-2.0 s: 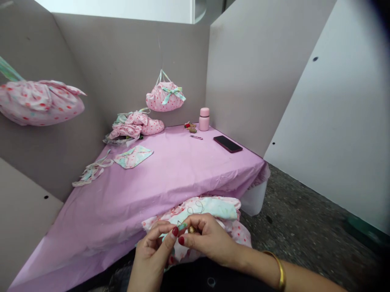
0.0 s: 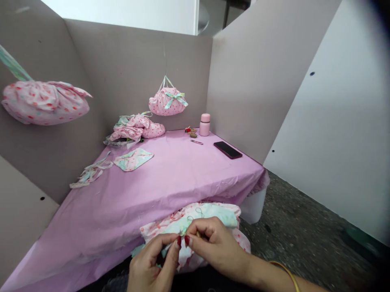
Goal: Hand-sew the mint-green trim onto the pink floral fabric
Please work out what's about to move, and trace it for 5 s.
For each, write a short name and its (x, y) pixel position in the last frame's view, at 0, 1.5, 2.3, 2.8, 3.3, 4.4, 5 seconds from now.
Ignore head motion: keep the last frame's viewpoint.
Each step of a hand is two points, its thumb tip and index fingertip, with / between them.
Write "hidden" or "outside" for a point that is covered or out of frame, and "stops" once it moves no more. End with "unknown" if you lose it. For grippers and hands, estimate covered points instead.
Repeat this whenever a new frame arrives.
mint-green fabric trim strip: (182, 236) (186, 237) (188, 240) (175, 229) (179, 236) stops
sewing needle with thread: (183, 236) (188, 238) (194, 226) (202, 234) (190, 235) (211, 177) (185, 232)
left hand: (180, 243)/(182, 242) (185, 239)/(184, 256) (185, 242)/(184, 257) (173, 232)/(172, 233) (173, 235)/(174, 242) (176, 233)/(177, 230) (176, 237)/(178, 232)
right hand: (185, 238)/(190, 249) (192, 240)/(188, 241) (195, 221)/(199, 227) (206, 231)/(206, 232) (196, 250)/(192, 245) (211, 176)/(212, 171) (187, 234)/(191, 236)

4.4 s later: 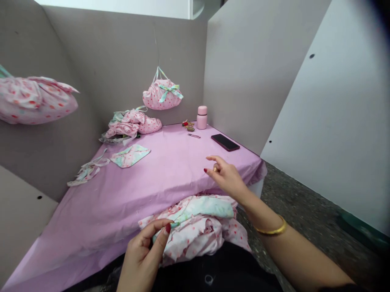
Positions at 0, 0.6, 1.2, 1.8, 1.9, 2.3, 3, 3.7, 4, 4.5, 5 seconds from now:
mint-green fabric trim strip: (174, 225) (174, 226) (171, 226) (180, 235) (179, 233) (180, 228) (178, 226) (178, 227) (177, 225) (187, 223) (186, 221)
sewing needle with thread: (205, 170) (178, 224) (190, 198) (203, 168) (197, 173) (177, 228) (183, 221) (196, 214) stops
left hand: (169, 226)/(172, 222) (170, 229)/(173, 224) (168, 225)/(171, 227) (174, 233)/(178, 242) (173, 232)/(177, 242) (175, 231)/(179, 233) (173, 233)/(176, 222) (152, 246)/(156, 237) unknown
right hand: (205, 169)/(206, 164) (179, 226)/(185, 228) (189, 198)/(198, 207) (204, 170)/(208, 178) (200, 175)/(201, 176) (174, 241)/(176, 233) (183, 222)/(182, 228) (199, 217)/(196, 219) (199, 218)/(196, 218) (200, 221)/(196, 221) (200, 218)/(197, 219)

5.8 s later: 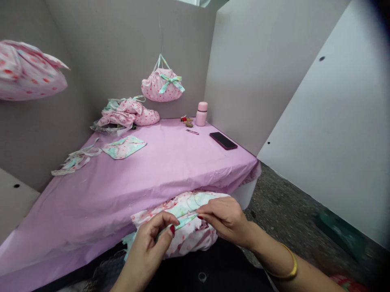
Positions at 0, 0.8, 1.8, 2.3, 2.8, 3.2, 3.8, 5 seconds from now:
mint-green fabric trim strip: (185, 221) (185, 221) (190, 219) (188, 220) (186, 218) (186, 218) (179, 228) (184, 224)
sewing needle with thread: (197, 212) (196, 213) (199, 212) (197, 212) (196, 213) (194, 213) (186, 220) (194, 213)
left hand: (174, 223)/(178, 227) (178, 224)/(179, 215) (177, 230)/(189, 226) (178, 227)/(181, 229) (177, 221)/(174, 214) (181, 223)/(183, 217) (177, 215)/(183, 212) unknown
right hand: (202, 216)/(197, 217) (200, 217)/(196, 218) (202, 217)/(199, 217) (201, 216)/(196, 218) (199, 217)/(195, 219) (196, 215)/(193, 220) (184, 223)/(185, 230) (192, 218)/(191, 221)

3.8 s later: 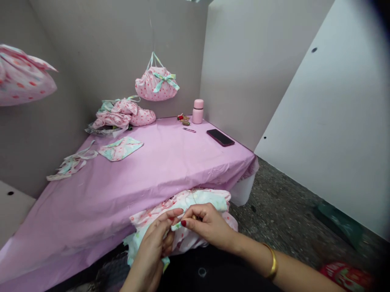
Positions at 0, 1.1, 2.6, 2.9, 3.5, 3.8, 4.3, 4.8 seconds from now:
mint-green fabric trim strip: (176, 227) (181, 223) (181, 227) (180, 229) (182, 230) (181, 230) (182, 233) (181, 234)
sewing needle with thread: (183, 219) (191, 212) (194, 217) (194, 216) (194, 217) (194, 217) (195, 217) (195, 220)
right hand: (182, 222)/(182, 229) (189, 217)/(189, 220) (197, 219)/(192, 222) (197, 218)/(192, 220) (198, 218)/(192, 220) (198, 219)/(193, 220) (199, 218)/(194, 220) (200, 223)/(194, 225)

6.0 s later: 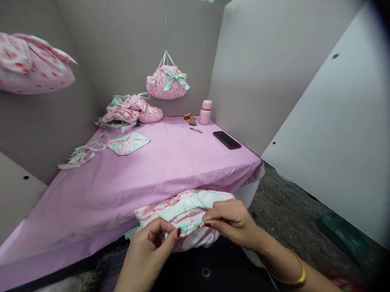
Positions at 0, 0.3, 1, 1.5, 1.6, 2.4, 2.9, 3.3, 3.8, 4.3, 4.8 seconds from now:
mint-green fabric trim strip: (189, 227) (189, 228) (194, 225) (193, 226) (193, 226) (191, 222) (188, 219) (192, 224) (191, 231) (192, 231) (187, 224)
sewing needle with thread: (203, 220) (203, 220) (203, 217) (202, 217) (203, 217) (204, 215) (200, 212) (198, 219) (194, 223) (199, 219) (195, 224)
left hand: (176, 228)/(173, 238) (178, 230)/(182, 232) (178, 236)/(189, 231) (179, 234)/(185, 232) (179, 234)/(181, 239) (179, 228)/(184, 227) (181, 220)/(180, 230) (190, 227)/(192, 230) (191, 230)/(192, 236) (189, 229)/(190, 241) (185, 226)/(188, 226)
right hand: (207, 223)/(202, 225) (207, 224)/(201, 224) (207, 219)/(201, 221) (206, 221)/(200, 221) (207, 220)/(201, 221) (208, 218)/(201, 219) (202, 215)/(198, 217) (199, 221)/(194, 225) (194, 227)/(190, 230) (200, 221)/(200, 227) (200, 223)/(196, 227)

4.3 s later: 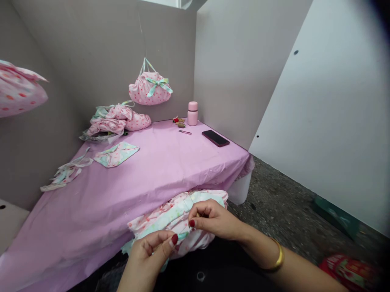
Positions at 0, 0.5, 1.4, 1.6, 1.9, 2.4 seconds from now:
mint-green fabric trim strip: (182, 237) (177, 230) stops
sewing needle with thread: (188, 223) (184, 230) (179, 232) stops
left hand: (179, 235)/(181, 248) (174, 232)/(179, 232) (174, 231)/(181, 229) (174, 231)/(181, 229) (174, 232)/(180, 229) (172, 237)/(176, 230)
right hand: (188, 225)/(190, 231) (188, 227)/(185, 233) (187, 233)/(182, 245) (188, 234)/(183, 247) (189, 234)/(180, 244) (187, 233)/(172, 219)

